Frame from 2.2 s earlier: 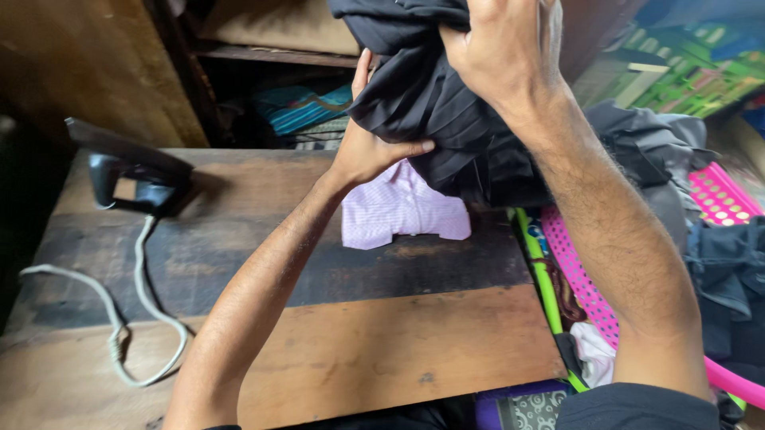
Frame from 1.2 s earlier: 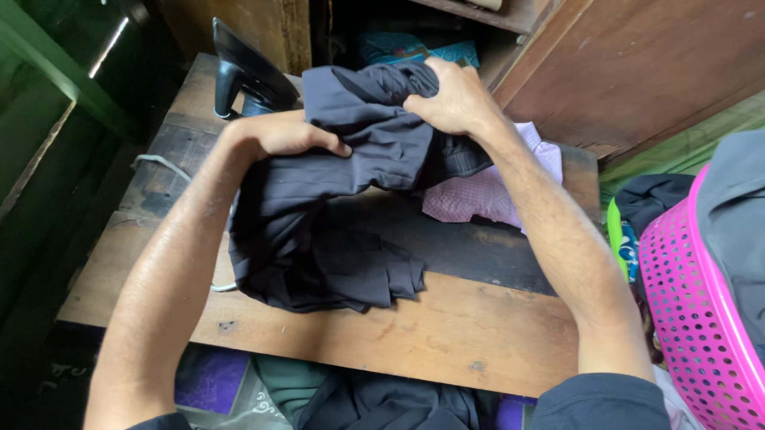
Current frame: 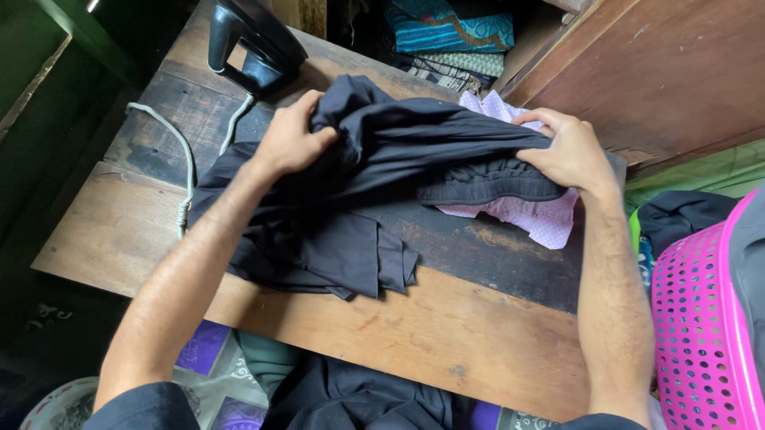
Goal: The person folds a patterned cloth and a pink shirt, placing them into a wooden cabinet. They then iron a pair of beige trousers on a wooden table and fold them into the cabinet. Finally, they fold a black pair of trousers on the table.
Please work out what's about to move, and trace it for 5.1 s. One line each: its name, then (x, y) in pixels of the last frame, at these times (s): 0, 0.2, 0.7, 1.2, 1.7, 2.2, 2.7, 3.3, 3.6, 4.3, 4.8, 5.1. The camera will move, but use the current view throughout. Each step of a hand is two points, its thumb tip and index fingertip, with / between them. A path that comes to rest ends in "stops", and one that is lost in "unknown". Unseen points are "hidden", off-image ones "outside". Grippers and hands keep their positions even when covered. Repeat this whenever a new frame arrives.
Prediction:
black pleated trousers: (353, 179) (354, 186) (365, 199) (363, 201) (362, 201) (357, 204) (349, 202) (342, 206) (328, 190) (350, 188) (351, 193) (356, 196)
left hand: (332, 133)/(328, 99) (336, 128)/(327, 102) (364, 218)/(373, 171) (394, 210)/(402, 176) (359, 109)/(361, 100) (360, 161)/(350, 156) (437, 225)/(450, 177) (405, 116)/(404, 84) (333, 74)/(324, 61) (372, 129)/(363, 105) (440, 59)/(428, 46) (464, 55)/(465, 41)
right hand: (520, 155)/(519, 122) (525, 164)/(521, 126) (491, 201)/(487, 164) (473, 157)/(472, 137) (496, 134)/(503, 128) (473, 224)/(483, 196) (501, 214)/(502, 187) (466, 100)/(448, 100) (396, 189)/(400, 141) (516, 70)/(516, 59) (480, 133)/(479, 82) (487, 84)/(498, 52)

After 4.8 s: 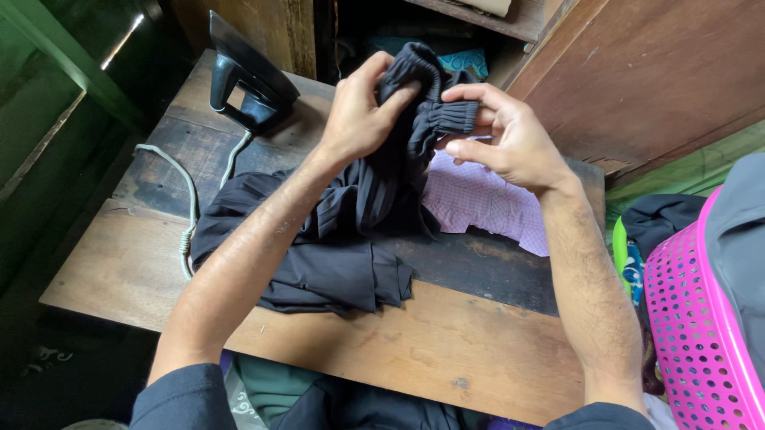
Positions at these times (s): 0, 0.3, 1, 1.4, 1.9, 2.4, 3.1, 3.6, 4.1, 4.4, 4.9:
black pleated trousers: (341, 215) (346, 217) (340, 215) (347, 223) (341, 204) (347, 199) (351, 189) (305, 128) (351, 170) (442, 229) (412, 250)
left hand: (412, 87)/(401, 76) (433, 81)/(433, 69) (432, 77)/(437, 58) (427, 88)/(417, 78) (452, 126)/(429, 113) (449, 143)/(431, 140) (373, 144)/(359, 141) outside/(217, 5) (286, 115)/(283, 82) (433, 187)/(436, 169) (469, 231)/(467, 211)
right hand: (455, 149)/(448, 104) (456, 105)/(460, 77) (437, 113)/(447, 83) (449, 80)/(468, 59) (487, 38)/(512, 21) (498, 84)/(502, 59) (578, 11)/outside (539, 9)/outside (566, 90)/(555, 87) (657, 216)/(650, 217) (588, 282)/(601, 275)

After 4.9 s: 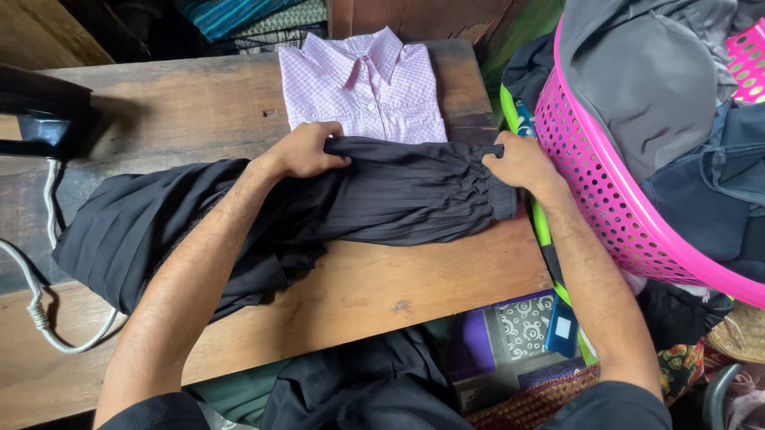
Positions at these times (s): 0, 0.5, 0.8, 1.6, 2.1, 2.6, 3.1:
left hand: (346, 164)/(338, 143) (344, 163)/(338, 143) (342, 164)/(341, 141) (317, 173)/(310, 149) (321, 153)/(312, 134) (321, 156)/(311, 135) (333, 149)/(318, 109)
right hand: (487, 159)/(497, 146) (412, 158)/(409, 132) (351, 167)/(345, 134) (363, 150)/(365, 138) (369, 147)/(367, 139) (365, 147)/(368, 137) (352, 149)/(362, 115)

